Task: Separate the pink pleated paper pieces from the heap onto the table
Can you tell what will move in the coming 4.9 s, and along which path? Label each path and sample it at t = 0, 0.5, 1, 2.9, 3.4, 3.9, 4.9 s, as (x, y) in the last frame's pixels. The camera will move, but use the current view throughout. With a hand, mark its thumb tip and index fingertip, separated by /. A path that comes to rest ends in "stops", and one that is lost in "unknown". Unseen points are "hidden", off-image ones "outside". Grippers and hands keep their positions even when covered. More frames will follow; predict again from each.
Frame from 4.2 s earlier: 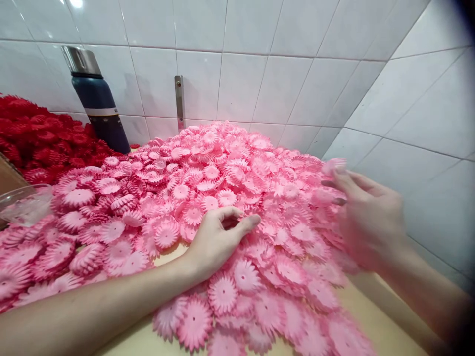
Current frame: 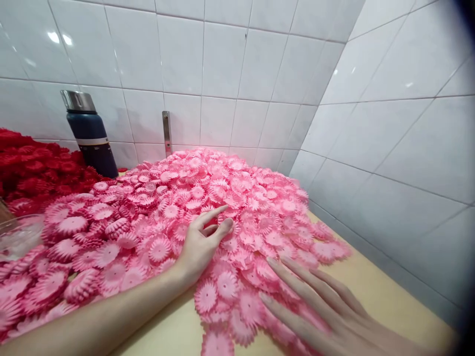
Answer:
bunch of pink paper flowers: hidden hidden (284, 264) (284, 264) (279, 229) hidden hidden
bunch of pink paper flowers: hidden hidden (238, 304) (238, 304) (238, 304) (238, 304) (224, 286)
left hand: (231, 219)/(226, 205) (230, 218)/(226, 206) (232, 220)/(227, 207) (234, 221)/(231, 208) (235, 223)/(232, 208) (234, 223)/(226, 204) (208, 202)/(209, 201)
right hand: (297, 340)/(267, 297) (262, 329)/(234, 282) (313, 321)/(331, 262) unknown

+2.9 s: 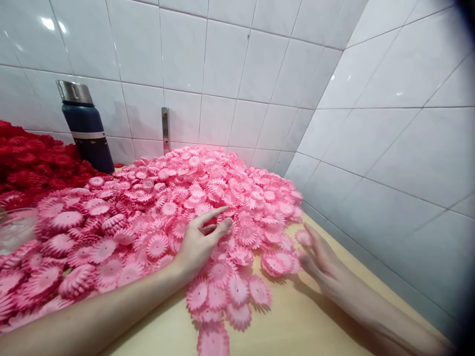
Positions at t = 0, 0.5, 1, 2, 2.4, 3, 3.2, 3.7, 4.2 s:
bunch of pink paper flowers: (279, 261) (276, 229) hidden hidden hidden hidden hidden hidden hidden
bunch of pink paper flowers: (235, 301) (235, 301) (235, 301) (220, 283) (279, 147) hidden hidden hidden hidden
left hand: (232, 220)/(230, 207) (234, 222)/(231, 208) (233, 222)/(224, 203) (207, 201)/(209, 200) (208, 202)/(209, 200) (211, 203)/(212, 198) (212, 203)/(211, 198) (218, 206)/(213, 197) (212, 202)/(207, 193)

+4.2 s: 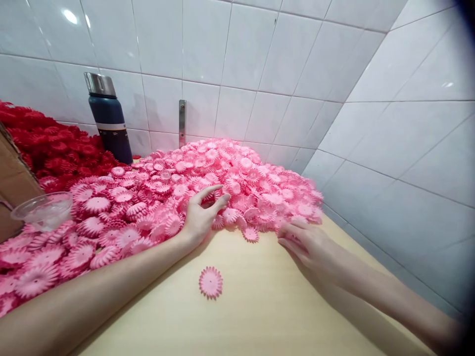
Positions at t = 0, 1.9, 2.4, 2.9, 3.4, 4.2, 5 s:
left hand: (231, 196)/(225, 186) (228, 194)/(223, 184) (236, 203)/(232, 187) (272, 223)/(264, 195) (268, 238)/(264, 220) (266, 244)/(270, 221) (270, 250)/(272, 225)

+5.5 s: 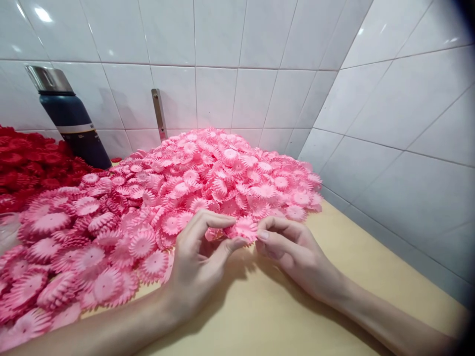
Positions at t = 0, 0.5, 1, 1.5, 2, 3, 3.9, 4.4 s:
dark-edged pink pleated paper flower: (244, 230) (249, 244) (258, 337) stops
light pink pleated paper flower: hidden hidden (269, 219) (251, 244) (249, 240) (251, 239) (248, 233) (250, 235)
left hand: (240, 239)/(238, 228) (242, 255)/(252, 248) (286, 321)/(262, 279) (254, 257)/(258, 235) (252, 251)/(252, 227) (255, 252)/(249, 254) (246, 238)/(246, 247) (250, 240)/(250, 248)
right hand: (259, 232)/(262, 243) (257, 233)/(268, 250) (263, 225)/(270, 236) (252, 258)/(254, 261) (254, 245)/(254, 254) (254, 244)/(257, 259) (250, 246)/(250, 248) (255, 236)/(255, 245)

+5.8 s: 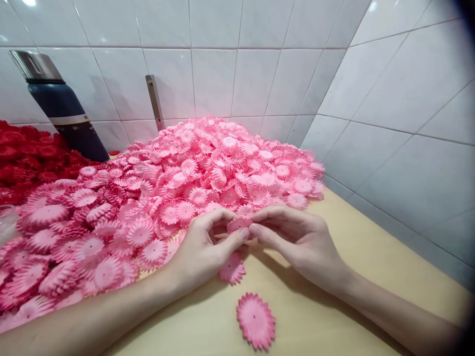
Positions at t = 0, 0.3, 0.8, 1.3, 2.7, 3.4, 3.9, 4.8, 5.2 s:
light pink pleated paper flower: (240, 224) (241, 229) (242, 236) hidden hidden hidden hidden hidden hidden
left hand: (255, 230)/(246, 236) (250, 230)/(234, 248) (255, 231)/(244, 263) (251, 232)/(238, 266) (254, 230)/(245, 221) (248, 229)/(237, 256) (261, 245)/(238, 272) (233, 223)/(238, 202) (247, 230)/(243, 241)
right hand: (251, 231)/(251, 222) (251, 237)/(249, 223) (249, 247)/(245, 231) (283, 194)/(280, 200) (255, 228)/(255, 224) (246, 245)/(244, 229) (245, 246)/(245, 249) (243, 249)/(247, 254) (257, 227)/(254, 232)

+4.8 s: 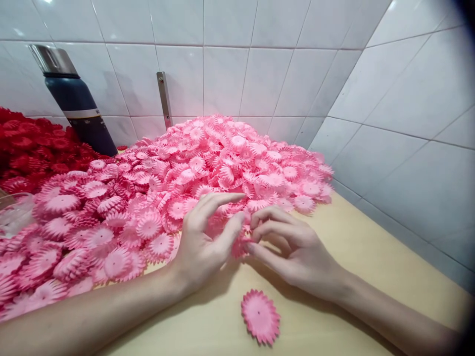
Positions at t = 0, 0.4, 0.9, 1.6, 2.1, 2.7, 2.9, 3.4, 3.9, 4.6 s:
dark-edged pink pleated paper flower: (260, 316) (260, 316) (260, 316) (260, 316) (260, 316) (260, 316) (260, 316) (267, 255) (256, 221) (256, 225)
left hand: (241, 220)/(248, 199) (256, 228)/(251, 238) (262, 233)/(244, 260) (259, 225)/(247, 248) (248, 215)/(238, 244) (260, 228)/(249, 247) (238, 214)/(246, 196) (245, 218)/(252, 204) (263, 240)/(264, 210) (262, 243)/(263, 216)
right hand: (250, 246)/(254, 250) (265, 225)/(263, 229) (263, 222)/(259, 224) (281, 197)/(281, 199) (269, 215)/(269, 211) (287, 194)/(284, 197) (272, 218)/(271, 208) (261, 238)/(264, 243) (267, 223)/(266, 217) (264, 226)/(271, 225)

